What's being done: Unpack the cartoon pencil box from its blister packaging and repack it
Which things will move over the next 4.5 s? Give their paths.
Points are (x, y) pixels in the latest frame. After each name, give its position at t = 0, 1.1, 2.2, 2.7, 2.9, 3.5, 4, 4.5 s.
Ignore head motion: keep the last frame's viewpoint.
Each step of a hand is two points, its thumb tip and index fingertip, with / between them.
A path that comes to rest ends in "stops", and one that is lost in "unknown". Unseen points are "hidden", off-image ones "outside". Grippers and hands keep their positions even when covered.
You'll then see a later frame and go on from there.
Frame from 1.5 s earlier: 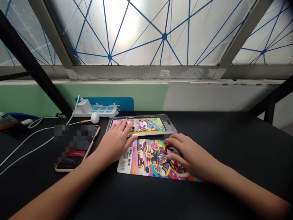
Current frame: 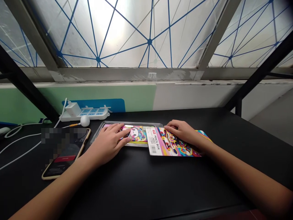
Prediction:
cartoon pencil box: (131, 134) (128, 139) (136, 142) (121, 142) hidden hidden hidden (143, 122)
printed cardboard backing card: (179, 142) (183, 140) (184, 143) (161, 141) (143, 141) (150, 141) (150, 142) (147, 131)
clear plastic blister tray: (131, 134) (129, 139) (136, 143) (118, 144) hidden hidden hidden (145, 121)
left hand: (129, 137)/(131, 129) (136, 148)/(134, 133) (100, 113)/(112, 117) (92, 115)/(113, 116) (91, 115)/(113, 116) (117, 133)/(117, 119) (116, 128)/(113, 119) (105, 117)/(117, 119)
right hand: (165, 127)/(166, 131) (169, 123)/(175, 130) (172, 135)/(169, 125) (144, 135)/(145, 127) (125, 135)/(130, 132) (165, 128)/(165, 128) (163, 131)/(165, 131) (168, 125)/(174, 125)

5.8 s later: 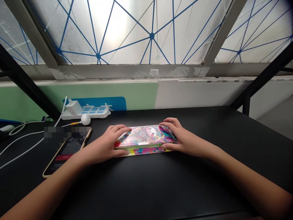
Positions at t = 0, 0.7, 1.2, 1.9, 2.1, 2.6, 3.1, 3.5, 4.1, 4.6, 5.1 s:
cartoon pencil box: (146, 136) (149, 135) (147, 133) hidden hidden hidden (127, 130) stops
printed cardboard backing card: (146, 150) (149, 122) (149, 119) (149, 133) (148, 134) (156, 133) (167, 131) (185, 130) (176, 128) (182, 129) (189, 129)
clear plastic blister tray: (146, 137) (149, 134) (147, 131) hidden hidden hidden (127, 130) stops
left hand: (126, 151)/(132, 130) (128, 142)/(140, 128) (127, 132)/(120, 110) (131, 145)/(131, 143) (132, 148)/(137, 141) (134, 146)/(131, 127) (134, 146)/(132, 129) (129, 142)/(130, 128) (131, 141)/(130, 127) unknown
right hand: (164, 147)/(159, 126) (161, 131)/(167, 122) (167, 130)/(171, 119) (159, 144)/(154, 139) (154, 156)/(147, 136) (168, 151)/(156, 135) (156, 160)/(146, 135) (169, 141)/(163, 131) (157, 148)/(150, 130) (169, 139)/(157, 129) (176, 136)/(159, 127)

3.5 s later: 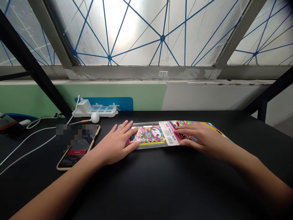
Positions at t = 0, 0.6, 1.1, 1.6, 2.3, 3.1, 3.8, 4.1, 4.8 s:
cartoon pencil box: (146, 135) (146, 135) (146, 135) (146, 135) (146, 135) (143, 128) (141, 127) (144, 126) (145, 127)
printed cardboard backing card: (195, 133) (185, 131) (192, 132) (199, 133) (194, 135) (150, 156) (151, 152) stops
clear plastic blister tray: (146, 136) (146, 136) (146, 136) (146, 136) (146, 136) (146, 128) (144, 128) (147, 126) (146, 126)
right hand: (179, 143)/(172, 133) (166, 150)/(159, 131) (178, 142)/(166, 131) (185, 139)/(167, 128) (184, 143)/(165, 129) (127, 176)/(118, 159) (130, 168)/(123, 154) (129, 166)/(122, 154) (159, 124)/(159, 119)

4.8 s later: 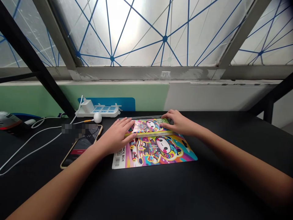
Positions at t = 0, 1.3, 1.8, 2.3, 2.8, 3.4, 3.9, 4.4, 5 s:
cartoon pencil box: (146, 127) (144, 125) (155, 160) (151, 164) (159, 172) (160, 169) (159, 160) (159, 157) (157, 159)
left hand: (136, 134)/(135, 122) (127, 123)/(124, 108) (119, 164)/(137, 163) (122, 174)/(123, 143) (123, 175)/(120, 138) (122, 171)/(117, 138) (122, 165)/(122, 152) (123, 163)/(123, 160) (123, 169)/(122, 140)
right hand: (161, 125)/(161, 120) (162, 129)/(163, 117) (190, 163)/(179, 164) (177, 172)/(170, 149) (189, 141)/(187, 146) (202, 145)/(185, 141) (185, 165)/(180, 148) (180, 144)/(181, 147) (168, 145)/(166, 143)

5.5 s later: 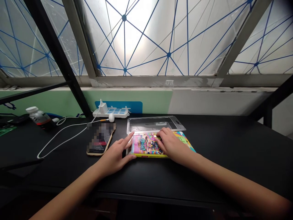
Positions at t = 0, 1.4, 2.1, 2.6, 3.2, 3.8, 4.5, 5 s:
cartoon pencil box: (160, 145) (161, 148) (161, 144) (159, 111) (154, 124) (151, 124) (145, 124) (148, 131)
printed cardboard backing card: (156, 134) (156, 134) (156, 134) (156, 134) (156, 134) (158, 143) (168, 154) (185, 147)
clear plastic blister tray: (155, 125) (155, 125) (155, 125) (155, 125) (155, 125) (155, 125) (148, 124) (150, 130)
left hand: (133, 155)/(133, 131) (133, 149)/(133, 136) (136, 156)/(133, 133) (143, 120)/(137, 107) (141, 129)/(139, 121) (142, 130)/(140, 125) (142, 132)/(139, 122) (144, 130)/(142, 131)
right hand: (156, 139)/(156, 139) (187, 162)/(182, 134) (185, 156)/(182, 135) (179, 121)/(179, 110) (172, 128)/(169, 121) (164, 169)/(152, 142) (162, 146)/(165, 141) (176, 132)/(184, 136)

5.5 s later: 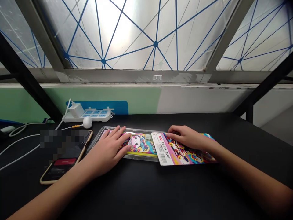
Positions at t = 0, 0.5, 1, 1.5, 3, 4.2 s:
cartoon pencil box: (129, 144) (130, 144) (128, 145) (146, 150) hidden (142, 136)
printed cardboard backing card: (187, 149) (195, 148) (187, 152) (195, 151) (152, 149) (144, 144)
clear plastic blister tray: (130, 145) (132, 145) (129, 146) (146, 151) hidden (143, 137)
left hand: (129, 146)/(131, 135) (130, 146)/(131, 135) (134, 148)/(131, 135) (115, 139)/(120, 120) (118, 132)/(110, 120) (102, 120)/(111, 133)
right hand: (168, 133)/(170, 137) (175, 134)/(181, 137) (165, 135)/(170, 139) (176, 140)/(179, 140) (165, 133)/(166, 135) (168, 143)/(173, 140)

